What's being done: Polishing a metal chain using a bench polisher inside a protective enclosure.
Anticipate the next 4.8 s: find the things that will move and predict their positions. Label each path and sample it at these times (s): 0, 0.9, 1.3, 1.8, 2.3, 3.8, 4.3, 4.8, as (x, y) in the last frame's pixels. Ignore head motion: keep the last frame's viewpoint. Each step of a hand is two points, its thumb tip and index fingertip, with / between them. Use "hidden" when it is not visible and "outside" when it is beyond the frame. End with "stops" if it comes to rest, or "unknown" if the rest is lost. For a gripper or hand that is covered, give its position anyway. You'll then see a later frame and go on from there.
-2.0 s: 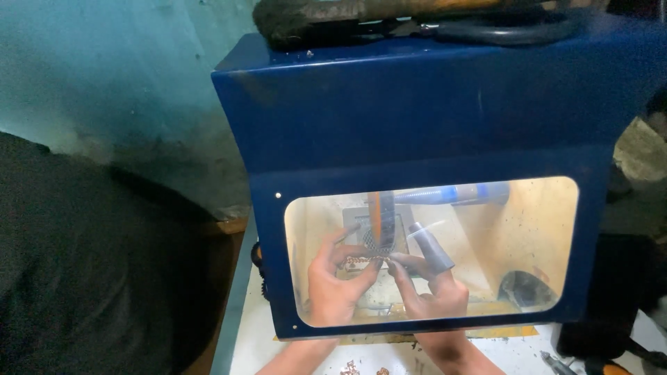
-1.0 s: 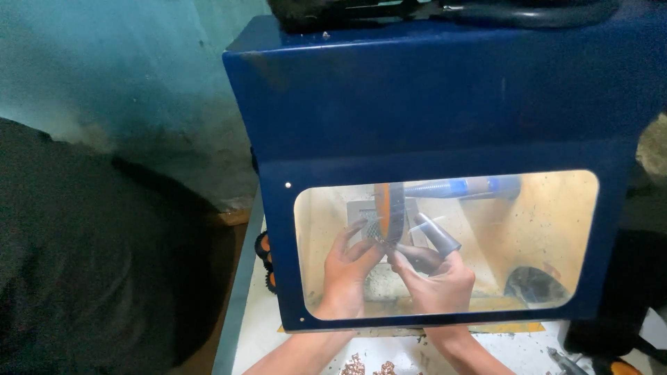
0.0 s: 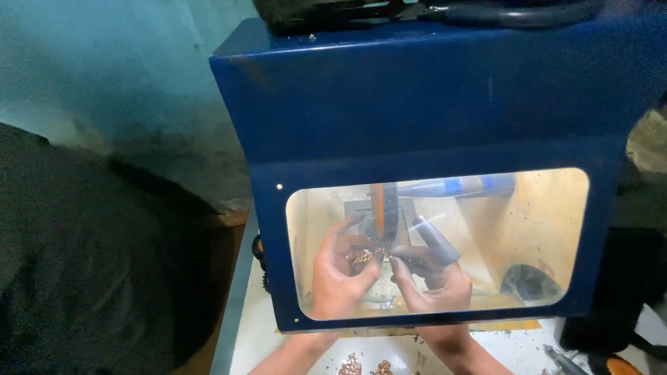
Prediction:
left hand: (383, 257)/(361, 215) (385, 234)/(362, 220) (383, 237)/(358, 220) (387, 252)/(360, 224) (385, 256)/(359, 223) (382, 254)/(357, 220) (386, 260)/(365, 224) (380, 245)/(353, 221)
right hand: (393, 267)/(419, 222) (386, 249)/(418, 217) (387, 250)/(409, 227) (388, 264)/(419, 216) (394, 256)/(422, 212) (391, 254)/(417, 216) (393, 256)/(422, 210) (387, 259)/(421, 217)

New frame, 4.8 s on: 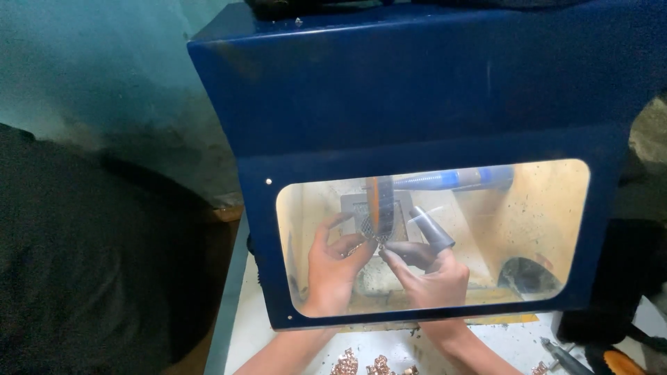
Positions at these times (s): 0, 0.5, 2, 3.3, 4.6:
left hand: (376, 239)/(350, 214) (375, 234)/(351, 214) (381, 243)/(352, 211) (381, 245)/(344, 198) (385, 250)/(352, 207)
right hand: (384, 253)/(418, 209) (380, 249)/(412, 211) (389, 247)/(413, 214) (391, 256)/(420, 213) (401, 247)/(423, 214)

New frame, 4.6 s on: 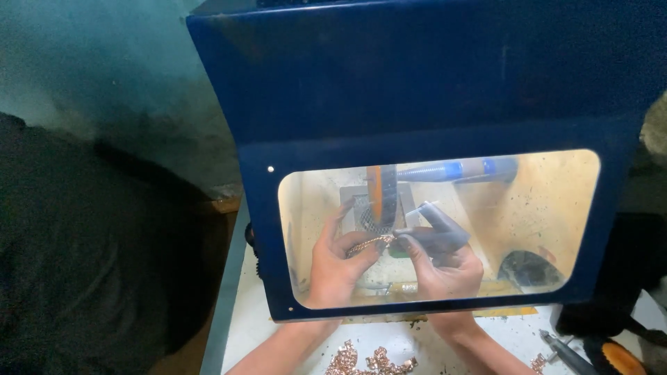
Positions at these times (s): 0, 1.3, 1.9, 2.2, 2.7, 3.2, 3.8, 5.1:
left hand: (386, 243)/(353, 200) (382, 237)/(349, 197) (378, 228)/(348, 199) (376, 225)/(347, 200) (380, 232)/(351, 198) (384, 233)/(351, 198) (377, 223)/(353, 205) (386, 231)/(354, 199)
right hand: (402, 241)/(425, 207) (395, 241)/(428, 200) (388, 236)/(412, 202) (385, 234)/(408, 208) (394, 235)/(421, 201) (391, 239)/(425, 198) (381, 241)/(417, 200) (390, 245)/(421, 210)

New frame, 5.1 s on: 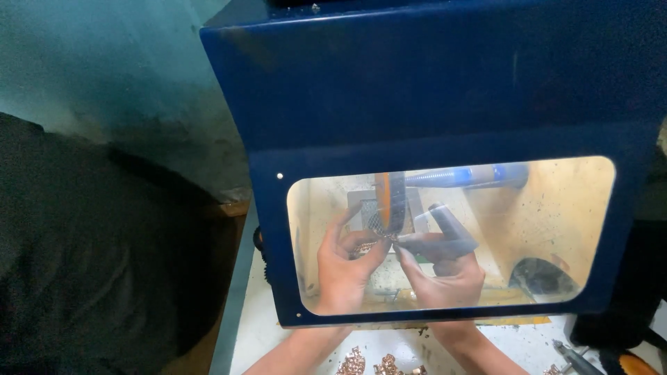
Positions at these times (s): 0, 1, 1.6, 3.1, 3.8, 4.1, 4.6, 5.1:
left hand: (392, 237)/(360, 204) (388, 245)/(350, 201) (394, 243)/(361, 202) (391, 242)/(358, 198) (388, 250)/(365, 204) (391, 250)/(366, 205) (389, 233)/(361, 200) (384, 245)/(358, 204)
right hand: (397, 251)/(429, 215) (393, 264)/(440, 213) (395, 250)/(436, 206) (395, 256)/(445, 209) (393, 252)/(430, 208) (396, 249)/(419, 213) (391, 237)/(409, 213) (390, 239)/(415, 207)

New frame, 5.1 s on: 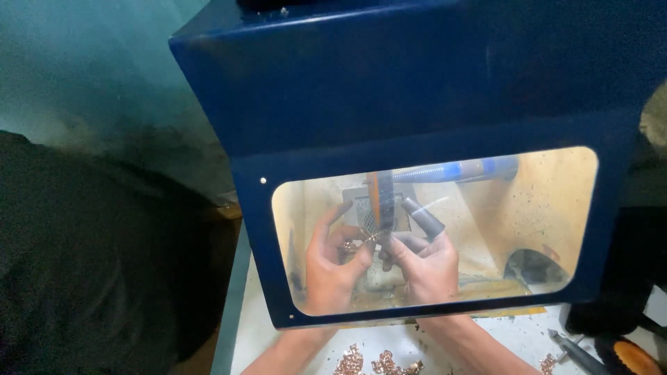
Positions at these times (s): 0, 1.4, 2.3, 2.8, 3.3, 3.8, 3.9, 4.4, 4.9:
left hand: (375, 243)/(349, 203) (376, 234)/(374, 237) (373, 241)/(371, 232) (376, 231)/(375, 227) (356, 236)/(359, 231) (374, 234)/(386, 229) (376, 232)/(378, 227) (368, 234)/(372, 227) (370, 235)/(374, 227)
right hand: (381, 237)/(406, 203) (382, 234)/(407, 206) (382, 244)/(413, 199) (380, 243)/(411, 200) (380, 251)/(372, 245) (381, 235)/(378, 247) (377, 236)/(376, 250) (372, 235)/(369, 248) (371, 239)/(365, 243)

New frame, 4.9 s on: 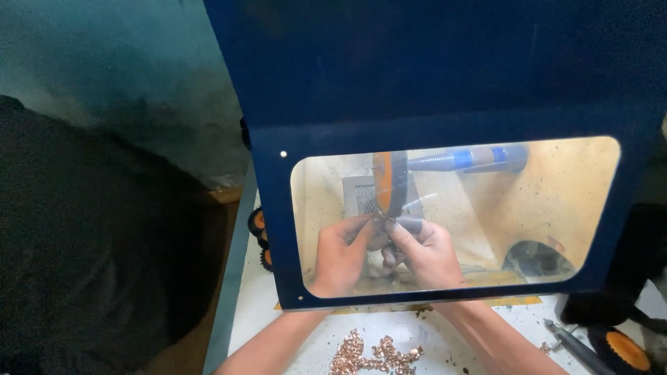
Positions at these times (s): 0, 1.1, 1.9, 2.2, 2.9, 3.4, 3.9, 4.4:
left hand: (380, 219)/(382, 212) (373, 216)/(378, 212) (371, 209)/(375, 205) (365, 208)/(371, 203) (368, 210)/(372, 201) (369, 214)/(375, 203) (365, 210)/(372, 200) (357, 220)/(372, 206)
right hand: (381, 224)/(373, 228) (385, 229)/(373, 230) (386, 225)/(371, 232) (375, 223)/(364, 233) (386, 226)/(374, 240) (389, 229)/(386, 241) (387, 224)/(380, 240) (386, 237)/(374, 249)

